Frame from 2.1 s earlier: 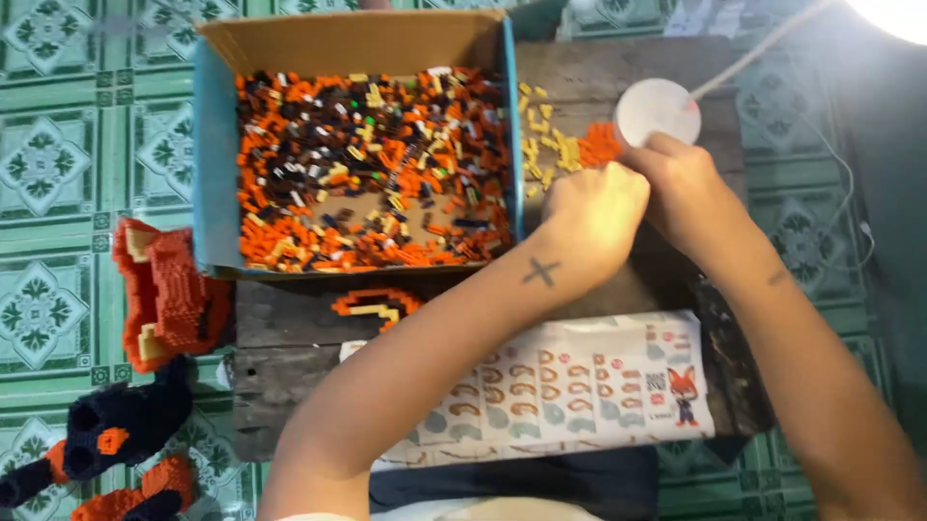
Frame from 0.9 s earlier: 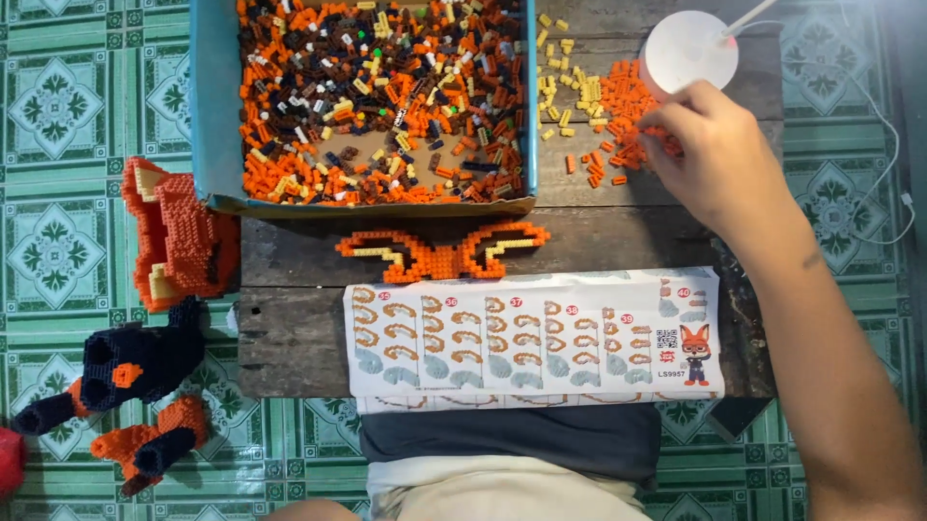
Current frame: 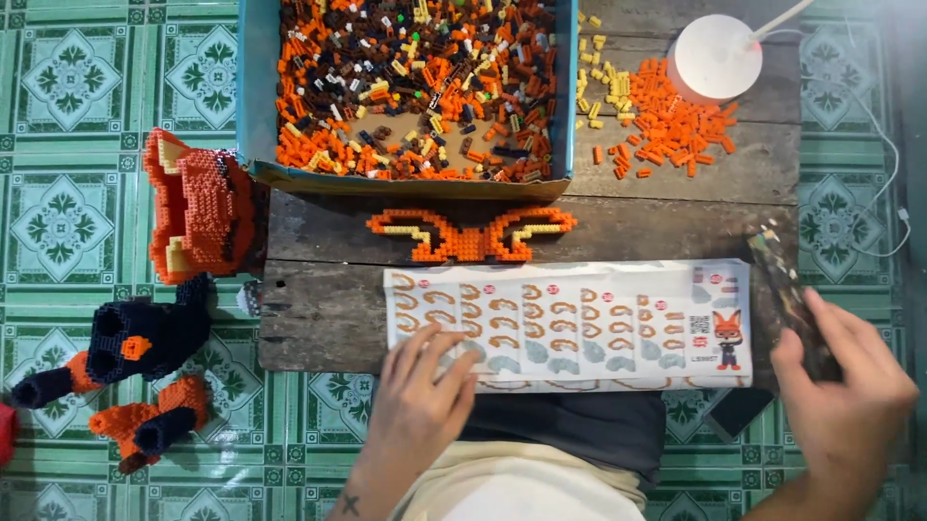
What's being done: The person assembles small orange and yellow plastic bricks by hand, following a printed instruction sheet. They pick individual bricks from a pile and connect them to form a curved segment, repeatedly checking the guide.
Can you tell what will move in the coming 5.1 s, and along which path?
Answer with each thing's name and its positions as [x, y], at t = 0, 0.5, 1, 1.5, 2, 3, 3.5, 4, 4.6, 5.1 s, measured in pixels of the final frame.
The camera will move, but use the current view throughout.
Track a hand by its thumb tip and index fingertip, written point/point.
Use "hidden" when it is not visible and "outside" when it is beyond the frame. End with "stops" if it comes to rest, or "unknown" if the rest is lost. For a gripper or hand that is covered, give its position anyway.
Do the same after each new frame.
small worn hammer: [789, 297] [456, 311] [412, 317] [398, 310] [391, 299] stops
printed instruction sheet: [568, 326] [645, 344] [645, 344] [650, 344] [658, 343] [660, 347] [654, 336] stops
left hand: [471, 379]/[476, 355] [525, 430]/[519, 422] [416, 334]/[408, 302] [393, 320]/[392, 290] [485, 352]/[486, 312] [588, 362]/[590, 291] [588, 364]/[591, 291] [589, 367]/[591, 292] [588, 362]/[573, 282] [536, 332]/[514, 275]
right hand: [793, 345]/[817, 298] [496, 362]/[482, 325] [489, 373]/[480, 339] [574, 376]/[588, 307] [577, 374]/[592, 303] [630, 366]/[669, 294] [702, 346]/[747, 298] [724, 329]/[790, 299] [607, 340]/[637, 277] [579, 336]/[600, 276]

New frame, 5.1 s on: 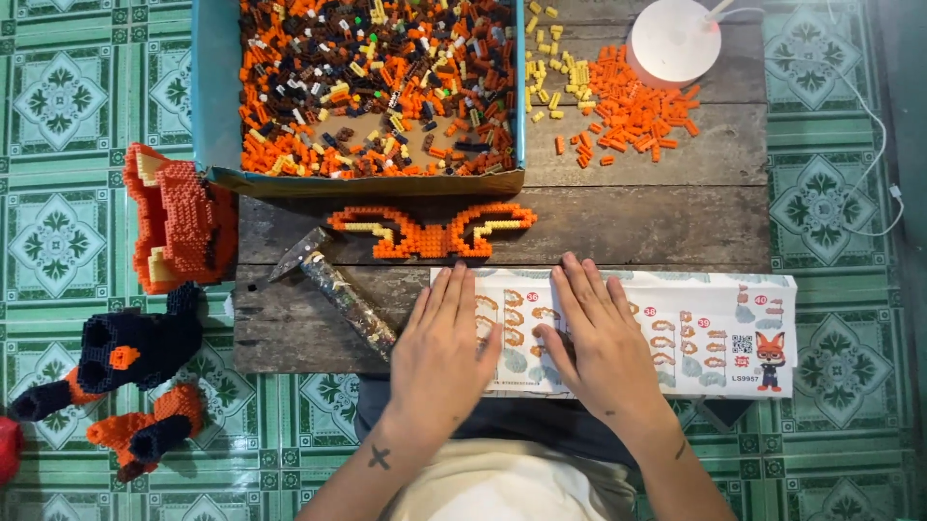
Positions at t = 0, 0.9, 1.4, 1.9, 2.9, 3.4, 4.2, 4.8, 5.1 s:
small worn hammer: [342, 297] [344, 295] [339, 288] [338, 281] [326, 264] stops
small orange brick: hidden hidden hidden hidden hidden hidden [570, 248] [512, 335] [504, 335]
left hand: [496, 328]/[471, 273] [376, 325]/[368, 296] [369, 308]/[357, 273] [366, 296]/[339, 256] [372, 323]/[362, 294] [514, 360]/[515, 322] [443, 335]/[447, 320] [438, 336]/[441, 323] [493, 350]/[494, 332]
right hand: [541, 330]/[558, 269] [543, 323]/[557, 262] [544, 319]/[557, 261] [545, 320]/[557, 260] [543, 322]/[555, 262] [613, 190]/[604, 166] [579, 264]/[576, 245] [525, 356]/[516, 341] [523, 348]/[517, 336]

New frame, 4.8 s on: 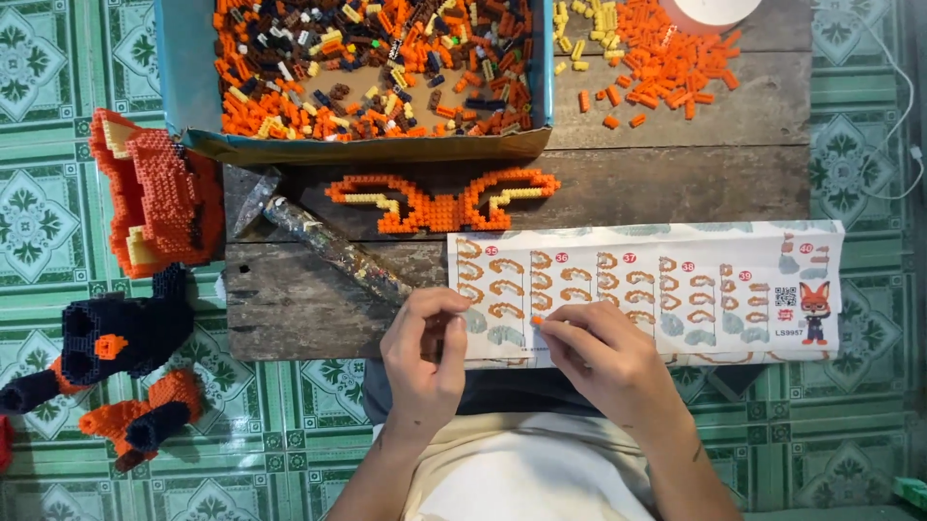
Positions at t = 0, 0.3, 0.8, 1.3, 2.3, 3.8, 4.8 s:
small orange brick: [537, 320] [530, 319] [517, 318] [485, 296] [531, 347] [532, 349] [536, 370]
small orange brick: hidden hidden hidden hidden [541, 348] [538, 346] [541, 367]
left hand: [459, 323]/[464, 309] [518, 336]/[520, 317] [513, 330]/[510, 316] [487, 306]/[480, 296] [520, 364]/[524, 342] [520, 367]/[525, 343] [519, 387]/[527, 365]
right hand: [551, 341]/[543, 326] [551, 334]/[547, 322] [664, 112]/[657, 100] [664, 143]/[655, 121] [551, 362]/[551, 339] [547, 364]/[543, 342] [546, 384]/[546, 363]

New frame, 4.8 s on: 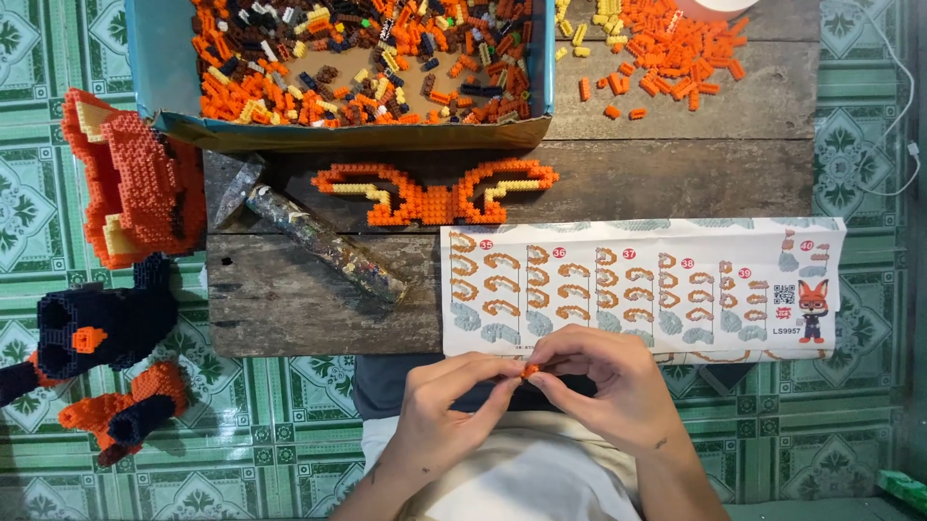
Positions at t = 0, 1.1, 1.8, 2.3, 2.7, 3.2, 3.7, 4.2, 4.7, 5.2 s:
small orange brick: [526, 373] [525, 358] [522, 331] [509, 328] stops
small orange brick: [532, 369] [531, 355] [523, 325] [509, 320] [510, 318] [512, 316] [511, 316] hidden hidden hidden
small orange brick: [637, 113] [637, 113] [632, 156] [587, 222] [555, 271] [518, 326] [517, 326] [508, 328] [500, 329] hidden
left hand: [508, 390]/[516, 368] [508, 375]/[518, 353] [510, 353]/[519, 334] [491, 352]/[502, 336] [490, 351]/[505, 329] [496, 351]/[507, 328] stops
right hand: [536, 386]/[536, 365] [542, 365]/[540, 341] [634, 177]/[624, 145] [570, 347]/[561, 327] [551, 339]/[546, 328] [532, 340]/[528, 333] [531, 338]/[527, 331] [526, 346]/[523, 332] [615, 118]/[611, 106] [590, 334]/[580, 320]

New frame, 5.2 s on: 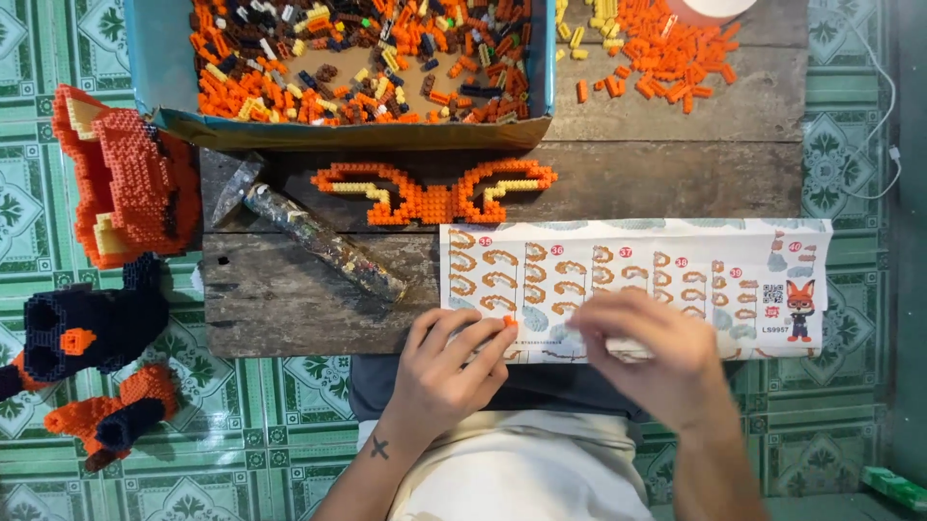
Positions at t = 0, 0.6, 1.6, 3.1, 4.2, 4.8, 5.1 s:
small orange brick: hidden hidden hidden [516, 312] [494, 306] [518, 317] [519, 318]
right hand: [587, 335]/[578, 320] [539, 342]/[540, 330] [545, 340]/[546, 334] [530, 340]/[526, 326] [598, 189]/[593, 180] [576, 324]/[564, 307] [562, 322]/[562, 319]

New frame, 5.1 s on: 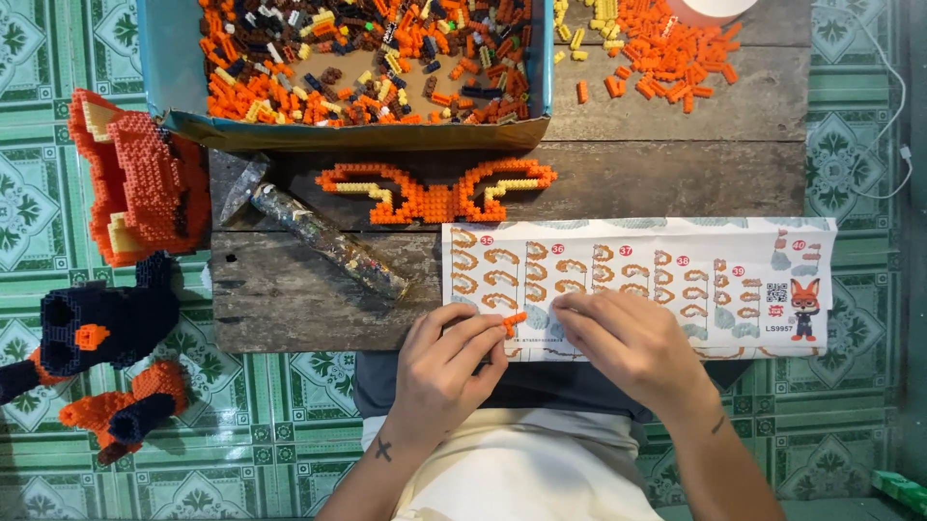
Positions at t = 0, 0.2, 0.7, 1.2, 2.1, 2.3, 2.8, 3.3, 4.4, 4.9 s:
left hand: [494, 342]/[503, 328] [497, 343]/[503, 327] [500, 342]/[506, 327] [501, 342]/[507, 327] [506, 342]/[508, 328] [506, 342]/[508, 327] [506, 340]/[508, 326] [506, 339]/[509, 325] [507, 357]/[508, 349] [506, 351]/[506, 329]
right hand: [562, 322]/[562, 319] [535, 348]/[535, 345] [529, 341]/[530, 340] [530, 341]/[531, 336] [532, 343]/[529, 334] [534, 346]/[530, 336] [531, 349]/[526, 338] [531, 342]/[528, 332] [528, 350]/[521, 332] [542, 341]/[526, 316]

